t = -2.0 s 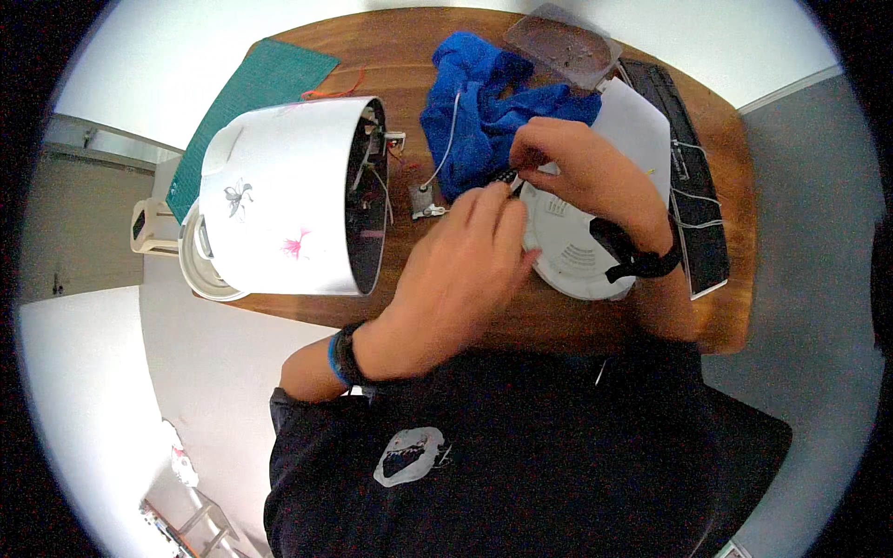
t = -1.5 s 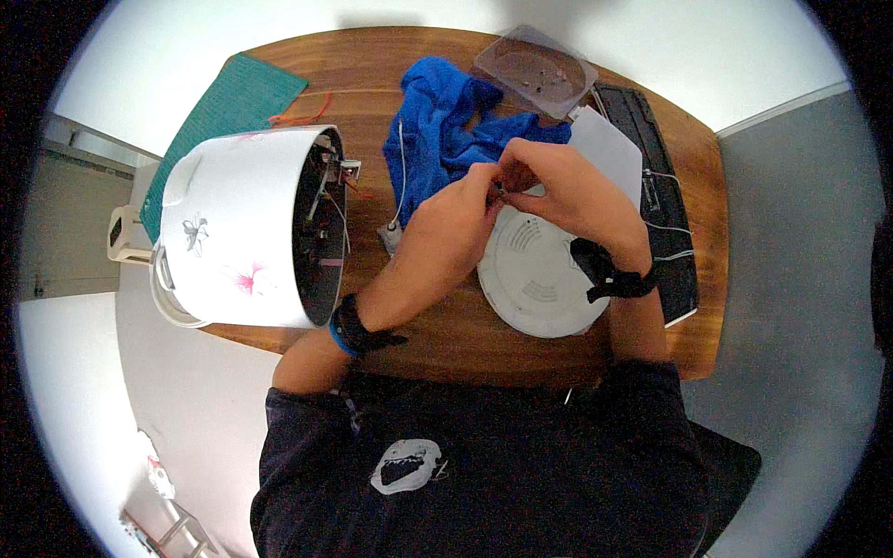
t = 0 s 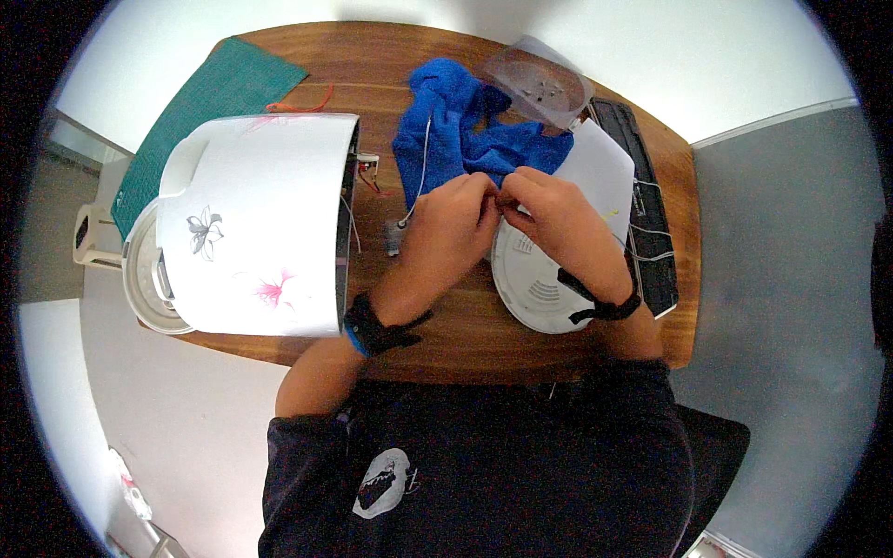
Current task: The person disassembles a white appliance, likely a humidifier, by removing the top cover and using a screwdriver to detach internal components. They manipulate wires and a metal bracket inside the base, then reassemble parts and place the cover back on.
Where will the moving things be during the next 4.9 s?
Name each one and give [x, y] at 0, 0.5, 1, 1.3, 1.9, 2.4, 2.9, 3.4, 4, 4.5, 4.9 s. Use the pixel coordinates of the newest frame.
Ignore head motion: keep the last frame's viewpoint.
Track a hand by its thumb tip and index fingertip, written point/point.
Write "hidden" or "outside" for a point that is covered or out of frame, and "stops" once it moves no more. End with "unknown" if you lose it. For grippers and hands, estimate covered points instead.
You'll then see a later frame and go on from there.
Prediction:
metal bracket with white wires: [396, 236] [360, 236] [342, 248] [336, 251] [343, 254] [348, 253] [350, 250] [356, 252] [361, 250] [355, 251] [346, 258]
left hand: [494, 199]/[487, 196] [436, 195]/[432, 190] [410, 216]/[405, 210] [399, 223]/[400, 210] [407, 228]/[405, 218] [413, 223]/[409, 216] [415, 223]/[411, 212] [419, 223]/[416, 210] [423, 219]/[419, 210] [429, 222]/[428, 203] [418, 226]/[412, 217]
right hand: [502, 215]/[505, 198] [449, 201]/[457, 187] [419, 226]/[427, 211] [411, 222]/[417, 207] [417, 220]/[425, 211] [424, 223]/[430, 210] [422, 215]/[427, 206] [431, 218]/[436, 207] [436, 218]/[441, 207] [487, 139]/[494, 127] [472, 145]/[475, 120]

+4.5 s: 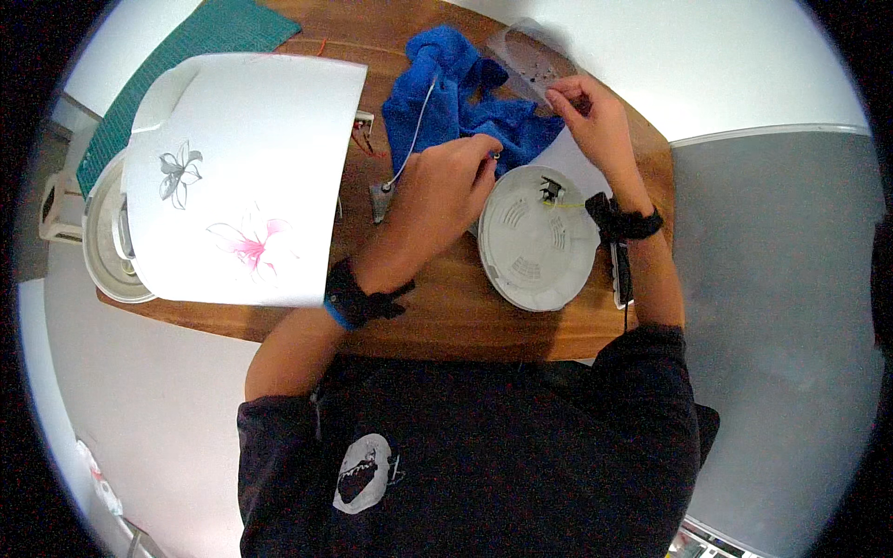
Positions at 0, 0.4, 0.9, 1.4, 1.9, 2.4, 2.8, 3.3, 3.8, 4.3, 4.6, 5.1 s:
white flowered cooker body: [240, 180] [240, 180] [240, 180] [240, 180] [240, 180] [240, 180] [240, 180] [240, 180] [318, 168] [325, 168] [326, 148] [314, 169]
stars-and-stripes screwdriver: hidden hidden [525, 254] [525, 254] [525, 254] [525, 254] [540, 300] [589, 278] [626, 249] [626, 252] stops
round white vented cover: [539, 239] [539, 239] [539, 239] [572, 245] [581, 231] [604, 217] [629, 232] stops
metal bracket with white wires: [380, 201] [367, 208] [415, 221] [462, 234] [504, 246] [574, 261] [638, 277] [715, 300] stops
white paper sheet: [569, 159] [569, 159] [569, 159] [569, 159] [666, 188] [672, 194] [655, 164] stops
left hand: [496, 166]/[494, 146] [485, 169]/[478, 157] [536, 183]/[531, 170] [565, 205]/[557, 193] [542, 189]/[531, 178] [519, 196]/[510, 179] [609, 247]/[619, 229] [698, 295]/[726, 264] [722, 243]/[725, 193] [732, 258]/[701, 193] [784, 250]/[749, 177] [733, 278]/[707, 203]
right hand: [548, 96]/[553, 86] [530, 99]/[534, 75] [557, 218]/[540, 156] [617, 202]/[585, 188] [566, 258]/[572, 204] [573, 245]/[565, 205] [545, 294]/[529, 269] [606, 283]/[605, 265] [627, 256]/[635, 231] [583, 212]/[590, 168] [621, 189]/[630, 157] [598, 208]/[604, 169]

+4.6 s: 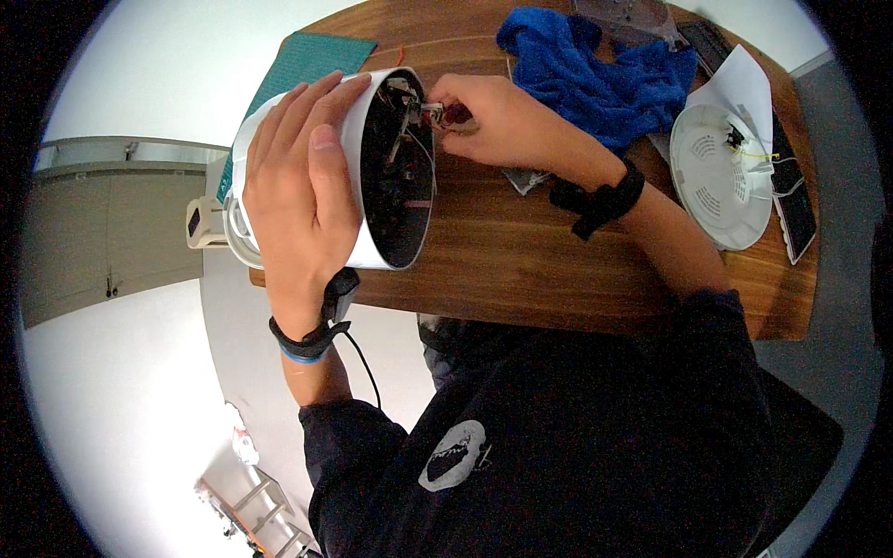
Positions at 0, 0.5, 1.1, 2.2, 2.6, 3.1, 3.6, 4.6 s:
white flowered cooker body: [343, 170] [344, 183] [354, 181] [399, 119] [421, 138] [446, 209] [482, 227] [494, 210]
stars-and-stripes screwdriver: [542, 195] [541, 198] [541, 198] [541, 198] [541, 198] [541, 198] [585, 296] [556, 270]
left hand: [322, 126]/[357, 82] [336, 176]/[363, 127] [309, 179]/[309, 138] [281, 166]/[292, 138] [306, 177]/[313, 159] [393, 220]/[404, 201] [429, 246]/[467, 221] [461, 265]/[489, 238]
right hand: [440, 136]/[433, 108] [442, 159]/[433, 126] [518, 214]/[509, 174] [437, 245]/[432, 196] [476, 234]/[458, 211] [551, 296]/[550, 284] [606, 307]/[600, 288] [582, 283]/[580, 266]

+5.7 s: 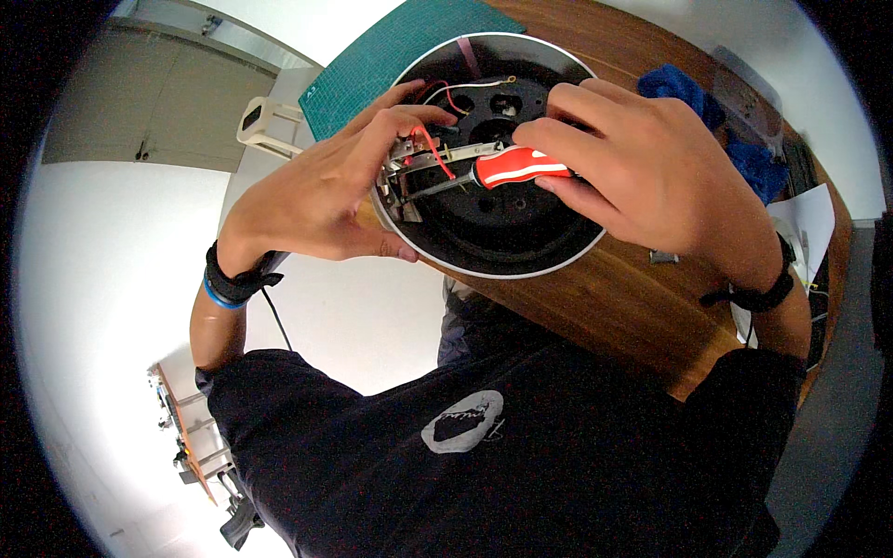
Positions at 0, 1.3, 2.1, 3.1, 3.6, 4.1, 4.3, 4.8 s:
white flowered cooker body: [495, 156] [494, 139] [504, 137] [501, 133] [507, 132] [505, 138] [503, 141] [511, 139]
stars-and-stripes screwdriver: [505, 167] [524, 122] [506, 101] [495, 116] [497, 112] [504, 130] [501, 131] [509, 122]
left hand: [399, 252]/[437, 139] [416, 235]/[460, 120] [411, 224]/[445, 129] [427, 226]/[449, 126] [429, 224]/[451, 126] [428, 229]/[450, 129] stops
right hand: [561, 175]/[533, 137] [565, 179]/[557, 115] [570, 181]/[559, 116] [580, 195]/[571, 136] [584, 196]/[549, 126] [579, 192]/[549, 131] [579, 189]/[543, 121] [586, 168]/[559, 139]

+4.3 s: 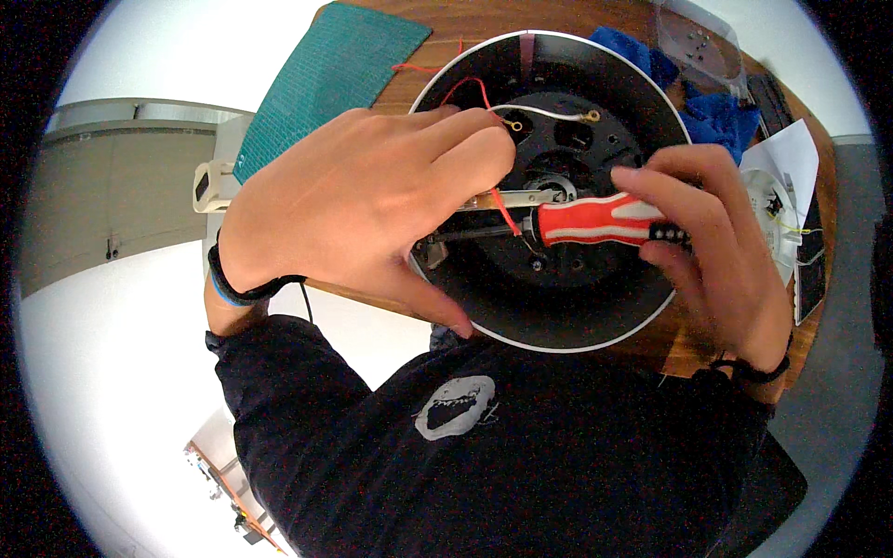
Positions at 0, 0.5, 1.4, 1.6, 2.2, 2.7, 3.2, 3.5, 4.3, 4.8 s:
white flowered cooker body: [547, 191] [559, 189] [554, 191] [546, 190] [570, 178] [545, 168] [552, 170] [548, 166] [545, 167] [533, 174]
stars-and-stripes screwdriver: [579, 222] [587, 215] [585, 220] [581, 213] [604, 189] [566, 187] [558, 198] [553, 189] [563, 188] [541, 196]
left hand: [439, 311]/[470, 177] [446, 310]/[480, 178] [443, 309]/[481, 174] [427, 312]/[494, 161] [443, 278]/[459, 173] [400, 192]/[428, 166] [414, 164]/[432, 150] [410, 161]/[435, 144] [401, 161]/[431, 138] [400, 171]/[420, 157]
right hand: [640, 261]/[617, 177] [657, 241]/[632, 202] [659, 253]/[635, 199] [654, 239]/[635, 179] [669, 225]/[657, 168] [631, 226]/[614, 162] [613, 252]/[594, 180] [613, 245]/[590, 180] [615, 240]/[591, 180] [600, 253]/[559, 220]

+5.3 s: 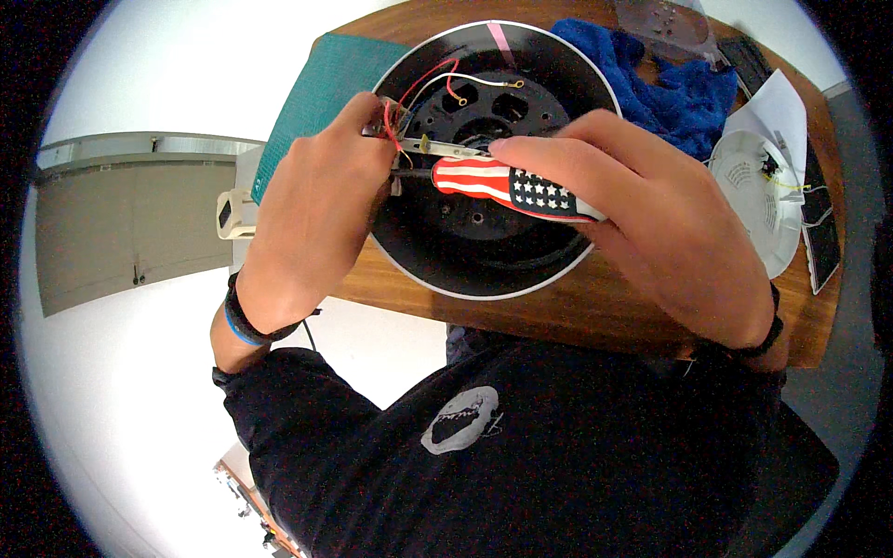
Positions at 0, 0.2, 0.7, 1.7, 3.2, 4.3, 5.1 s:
white flowered cooker body: [491, 159] [488, 165] [480, 161] [469, 155] [480, 161] [479, 160] [504, 156]
stars-and-stripes screwdriver: [486, 180] [481, 184] [465, 166] [643, 134] hidden hidden hidden
left hand: [363, 175]/[381, 156] [362, 179]/[375, 164] [366, 169]/[373, 155] [374, 147]/[388, 125] [435, 94]/[442, 55] [427, 93]/[425, 69] [417, 130]/[441, 93]
right hand: [564, 215]/[505, 162] [559, 237]/[490, 204] [535, 231]/[490, 204] [655, 164]/[661, 133] [620, 190]/[612, 153] [605, 191]/[602, 152] [616, 185]/[602, 129]

